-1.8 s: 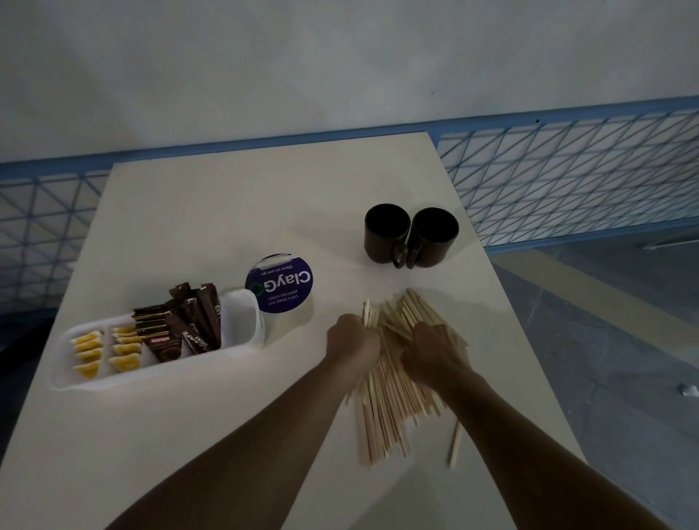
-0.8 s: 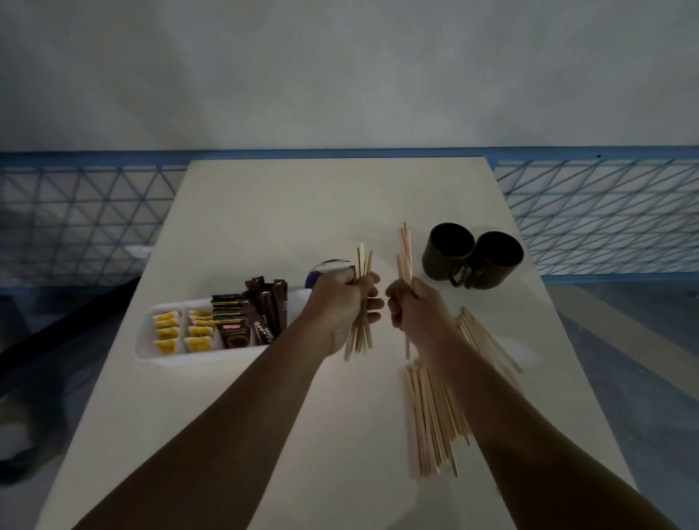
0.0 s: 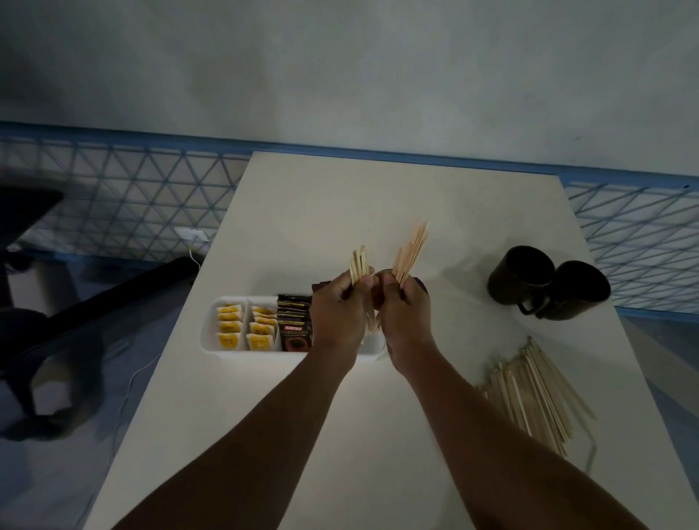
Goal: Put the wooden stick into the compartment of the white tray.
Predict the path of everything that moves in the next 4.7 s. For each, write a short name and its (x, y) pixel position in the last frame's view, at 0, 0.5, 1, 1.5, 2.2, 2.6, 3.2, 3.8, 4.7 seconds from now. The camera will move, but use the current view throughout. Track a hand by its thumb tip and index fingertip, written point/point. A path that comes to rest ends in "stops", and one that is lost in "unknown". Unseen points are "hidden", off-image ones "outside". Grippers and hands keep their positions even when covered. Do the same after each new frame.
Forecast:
bunch of wooden stir sticks: (364, 286) (366, 308) stops
bunch of wooden stir sticks: (403, 271) (382, 288) hidden hidden hidden hidden hidden hidden hidden
bunch of wooden stir sticks: hidden hidden hidden hidden hidden hidden (505, 425) (477, 404) (441, 347)
bunch of wooden stir sticks: hidden hidden hidden hidden hidden hidden (544, 405) (553, 403) (486, 334)
left hand: (368, 278)/(372, 267) (366, 282)/(361, 268) (366, 264)/(361, 245) (440, 304)/(442, 301) (505, 399)/(491, 400) (513, 398)/(493, 398) (513, 392)/(505, 398) (488, 389)/(481, 386) (446, 337)/(460, 335)
right hand: (388, 277)/(373, 283) (377, 286)/(368, 290) (382, 297)/(381, 273) (455, 320)/(448, 301) (557, 391)/(570, 371) (538, 388)/(553, 406) (528, 381)/(547, 406) (549, 386)/(545, 401) (481, 337)/(466, 332)

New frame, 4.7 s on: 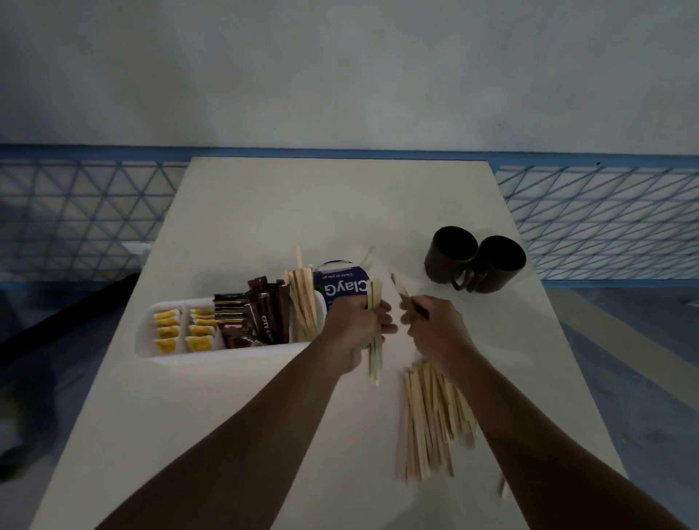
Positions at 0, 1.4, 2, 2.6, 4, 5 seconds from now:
bunch of wooden stir sticks: (375, 328) (296, 303) (307, 301) stops
bunch of wooden stir sticks: (416, 310) (303, 302) hidden hidden hidden hidden
single wooden stir stick: (503, 481) (503, 481) (503, 481) (503, 481) (522, 454) hidden
left hand: (377, 317)/(390, 313) (288, 261)/(288, 244) (305, 254)/(312, 253) (301, 253)/(304, 247) (433, 414)/(401, 384) (420, 385)/(413, 386)
right hand: (412, 314)/(399, 311) (316, 291)/(300, 293) (290, 305)/(316, 271) (314, 301)/(316, 298) (522, 435)/(525, 430) (475, 360)/(468, 367)

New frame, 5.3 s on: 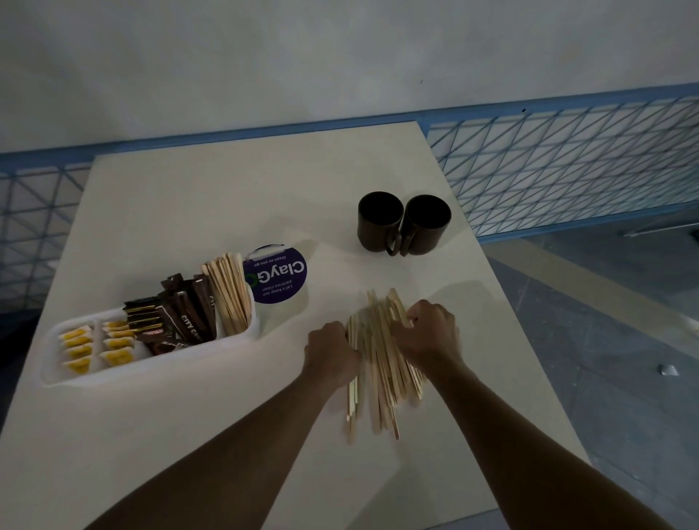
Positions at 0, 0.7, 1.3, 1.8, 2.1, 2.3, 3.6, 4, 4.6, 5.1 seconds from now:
bunch of wooden stir sticks: (353, 369) (345, 350) (341, 349) (318, 311) (272, 271) (234, 254) (218, 298) (231, 306) (230, 299) (230, 294)
bunch of wooden stir sticks: (408, 344) (403, 343) (405, 337) (367, 289) (311, 268) (277, 250) (233, 292) hidden hidden hidden
left hand: (356, 351)/(353, 350) (345, 336)/(349, 342) (343, 345)/(350, 345) (320, 310)/(331, 306) (277, 266)/(285, 260) (237, 245)/(242, 236) (197, 256)/(198, 237) (219, 255)/(233, 250) (266, 256)/(274, 257) (352, 341)/(333, 337)
right hand: (395, 324)/(407, 326) (403, 324)/(403, 337) (404, 328)/(398, 336) (363, 282)/(354, 277) (305, 253)/(293, 249) (278, 237)/(263, 232) (239, 290)/(234, 264) (248, 282)/(241, 279) (305, 281)/(310, 272) (407, 312)/(416, 286)

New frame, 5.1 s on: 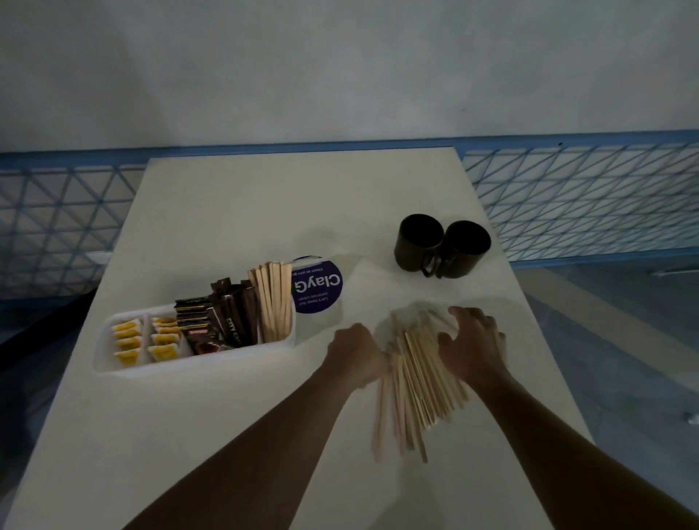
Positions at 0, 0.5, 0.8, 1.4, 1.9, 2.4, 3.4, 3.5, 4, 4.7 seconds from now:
bunch of wooden stir sticks: hidden hidden hidden (393, 392) (388, 387) (381, 386) (368, 368) (368, 362) (363, 314) (262, 254)
bunch of wooden stir sticks: hidden hidden hidden (437, 372) (438, 369) (447, 374) (460, 349) (461, 338) (433, 278) (314, 223)
left hand: (389, 358)/(368, 352) (412, 375)/(385, 363) (419, 372)/(394, 353) (400, 362)/(395, 368) (386, 359)/(389, 373) (389, 364)/(389, 372) (376, 336)/(381, 345) (372, 334)/(383, 343) (367, 296)/(378, 295) (256, 243)/(268, 235)
right hand: (442, 335)/(452, 310) (427, 352)/(450, 357) (425, 357)/(440, 370) (428, 360)/(443, 364) (426, 349)/(440, 368) (435, 356)/(443, 369) (451, 330)/(444, 334) (453, 331)/(443, 333) (434, 291)/(416, 280) (316, 236)/(297, 228)

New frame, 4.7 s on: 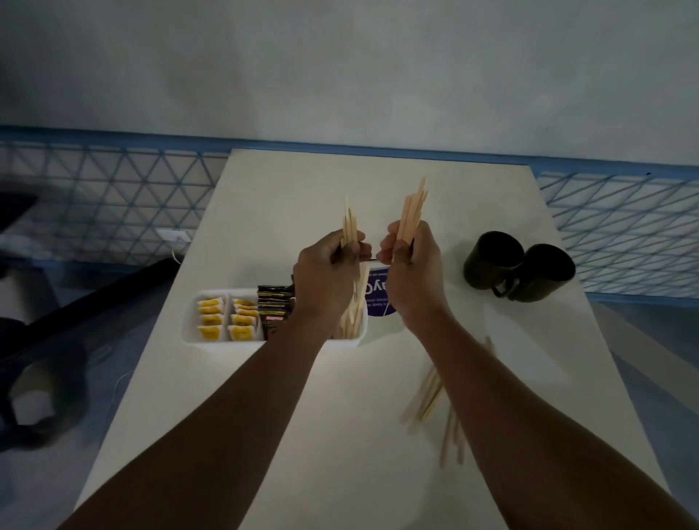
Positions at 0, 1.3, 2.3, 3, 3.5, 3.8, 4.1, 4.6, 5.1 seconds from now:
bunch of wooden stir sticks: (352, 254) (338, 300) (345, 302) (344, 303) (340, 298) stops
bunch of wooden stir sticks: (407, 229) (347, 296) hidden hidden hidden hidden hidden hidden hidden
left hand: (351, 242)/(362, 236) (337, 277)/(343, 279) (350, 271)/(360, 236) (352, 262)/(352, 250) (359, 257)/(351, 232) (386, 270)/(386, 260) (426, 326)/(421, 317) (455, 388)/(431, 358) (458, 376)/(451, 370)
right hand: (407, 242)/(390, 232) (351, 301)/(350, 276) (340, 301)/(353, 270) (350, 306)/(349, 263) (367, 311)/(367, 280) (409, 311)/(411, 286) (470, 345)/(470, 325) (488, 380)/(505, 395) (481, 358)/(503, 395)

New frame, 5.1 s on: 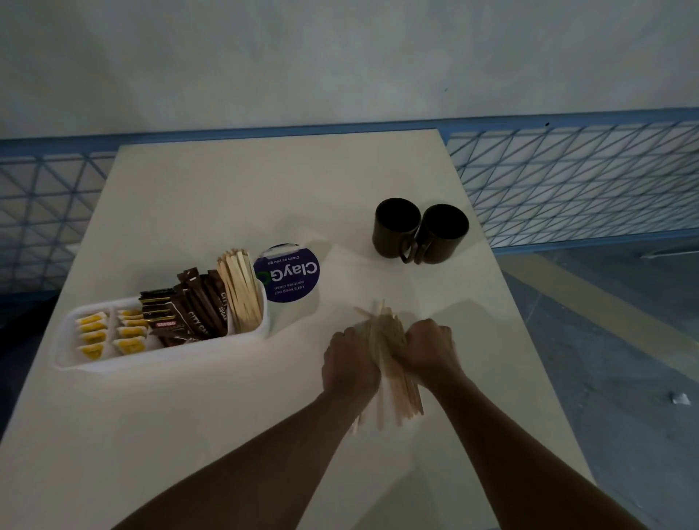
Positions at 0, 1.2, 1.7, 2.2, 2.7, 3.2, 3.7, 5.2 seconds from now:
bunch of wooden stir sticks: (367, 366) (356, 358) (341, 360) (323, 313) (243, 255) (211, 254) (212, 278) (228, 286)
bunch of wooden stir sticks: (402, 355) (422, 349) (417, 348) (379, 319) (292, 273) (256, 252) (256, 273) (252, 291)
left hand: (367, 348)/(362, 343) (351, 356)/(349, 343) (347, 349)/(340, 336) (326, 319)/(331, 317) (244, 257)/(262, 261) (208, 250)/(225, 242) (218, 273)/(229, 263) (220, 276)/(227, 288)
right hand: (388, 325)/(409, 357) (416, 331)/(413, 336) (404, 332)/(406, 330) (375, 314)/(359, 311) (291, 260)/(275, 263) (255, 251)/(239, 252) (253, 279)/(238, 267) (282, 186)/(277, 190)

